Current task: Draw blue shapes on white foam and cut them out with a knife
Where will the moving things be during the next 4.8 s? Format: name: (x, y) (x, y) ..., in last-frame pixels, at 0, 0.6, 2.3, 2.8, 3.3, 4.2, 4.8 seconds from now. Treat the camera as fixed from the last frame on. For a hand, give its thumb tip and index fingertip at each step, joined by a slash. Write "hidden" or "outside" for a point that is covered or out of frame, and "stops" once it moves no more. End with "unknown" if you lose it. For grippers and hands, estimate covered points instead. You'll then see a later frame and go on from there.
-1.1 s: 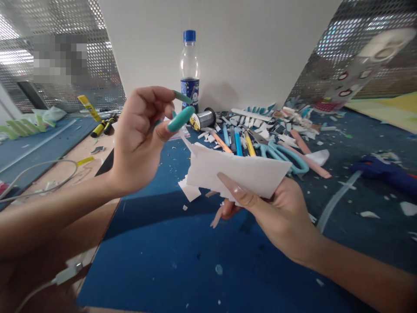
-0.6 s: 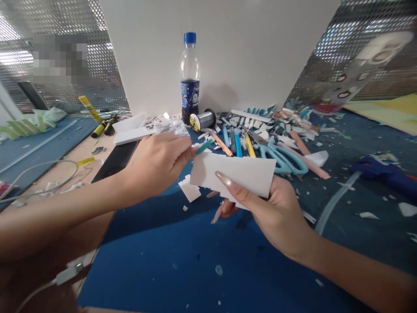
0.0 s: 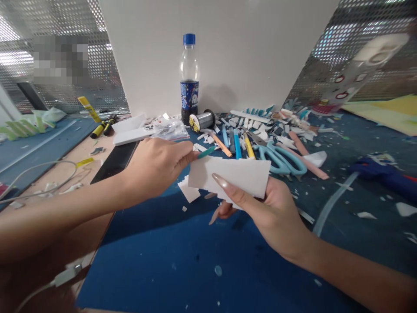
white foam piece with blue shapes: (228, 179) (228, 178) (227, 211) (233, 209) (237, 233) (212, 240) (212, 245)
left hand: (194, 148)/(175, 166) (186, 137)/(186, 143) unknown
right hand: (218, 181)/(214, 174) (215, 185)/(212, 180) (221, 210)/(213, 219) (211, 243)/(204, 204) unknown

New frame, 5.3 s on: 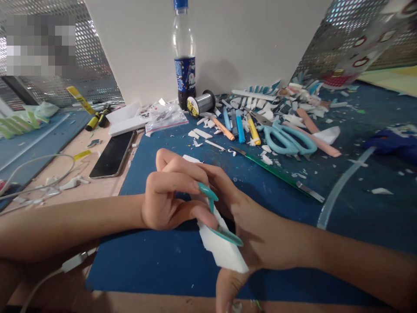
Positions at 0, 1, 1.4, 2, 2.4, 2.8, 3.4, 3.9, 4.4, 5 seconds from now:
white foam piece with blue shapes: (215, 228) (218, 228) (226, 224) (215, 224) (221, 216) (218, 216) (216, 224) (213, 227) stops
left hand: (231, 231)/(189, 202) (233, 230)/(217, 188) (235, 241)/(222, 197) (227, 214)/(211, 180) (231, 227)/(218, 187) (228, 207)/(208, 171) (231, 213)/(204, 180) (234, 224)/(204, 193) (236, 226)/(202, 195) (236, 233)/(209, 194)

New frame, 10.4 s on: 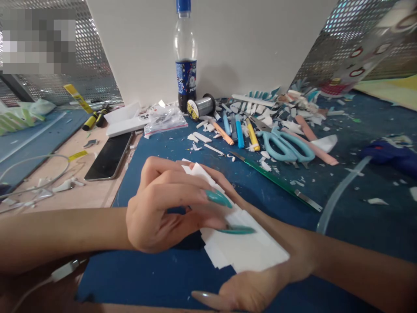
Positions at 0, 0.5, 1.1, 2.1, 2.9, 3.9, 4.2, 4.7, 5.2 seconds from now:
white foam piece with blue shapes: (232, 226) (228, 231) (230, 230) (220, 232) (220, 227) (222, 228) (220, 230) (223, 219) (231, 207)
left hand: (233, 228)/(212, 208) (235, 219)/(215, 196) (230, 223)/(206, 188) (238, 210)/(205, 189) (233, 208)/(207, 170) (227, 201)/(206, 183) (227, 204)/(211, 182) (229, 235)/(219, 224) (179, 137)/(186, 152)
right hand: outside/(192, 162) outside/(184, 171) unknown

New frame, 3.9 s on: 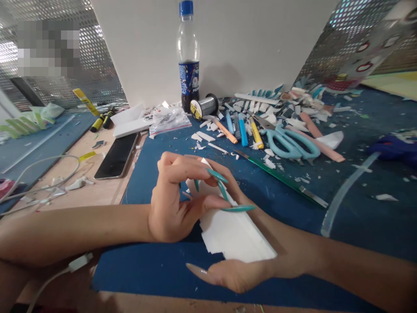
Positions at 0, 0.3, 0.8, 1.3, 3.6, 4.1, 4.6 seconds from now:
white foam piece with blue shapes: (228, 221) (226, 223) (229, 213) (236, 203) (230, 256) (230, 258) (229, 254)
left hand: (232, 197)/(212, 178) (233, 199)/(217, 177) (235, 226)/(225, 216) (185, 136)/(191, 151) (257, 206)/(241, 165) unknown
right hand: (208, 283)/(197, 160) (207, 278)/(195, 159) (212, 273)/(198, 157) (214, 255)/(182, 184) unknown

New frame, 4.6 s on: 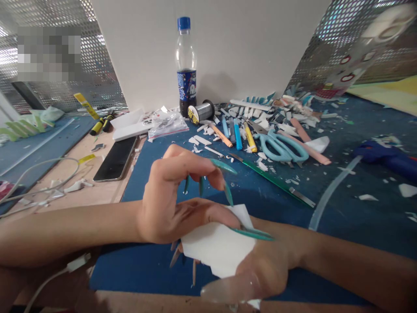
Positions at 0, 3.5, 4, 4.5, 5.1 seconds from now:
white foam piece with blue shapes: (220, 245) (232, 215) (230, 195) (238, 180) (217, 164)
left hand: (247, 225)/(218, 162) (176, 127)/(178, 141) (179, 132)/(179, 122) (220, 228)/(223, 166) (202, 175)/(200, 130)
right hand: outside/(206, 265) (242, 213)/(175, 204) (247, 150)/(193, 185) (296, 135)/(215, 169) (221, 172)/(213, 177)

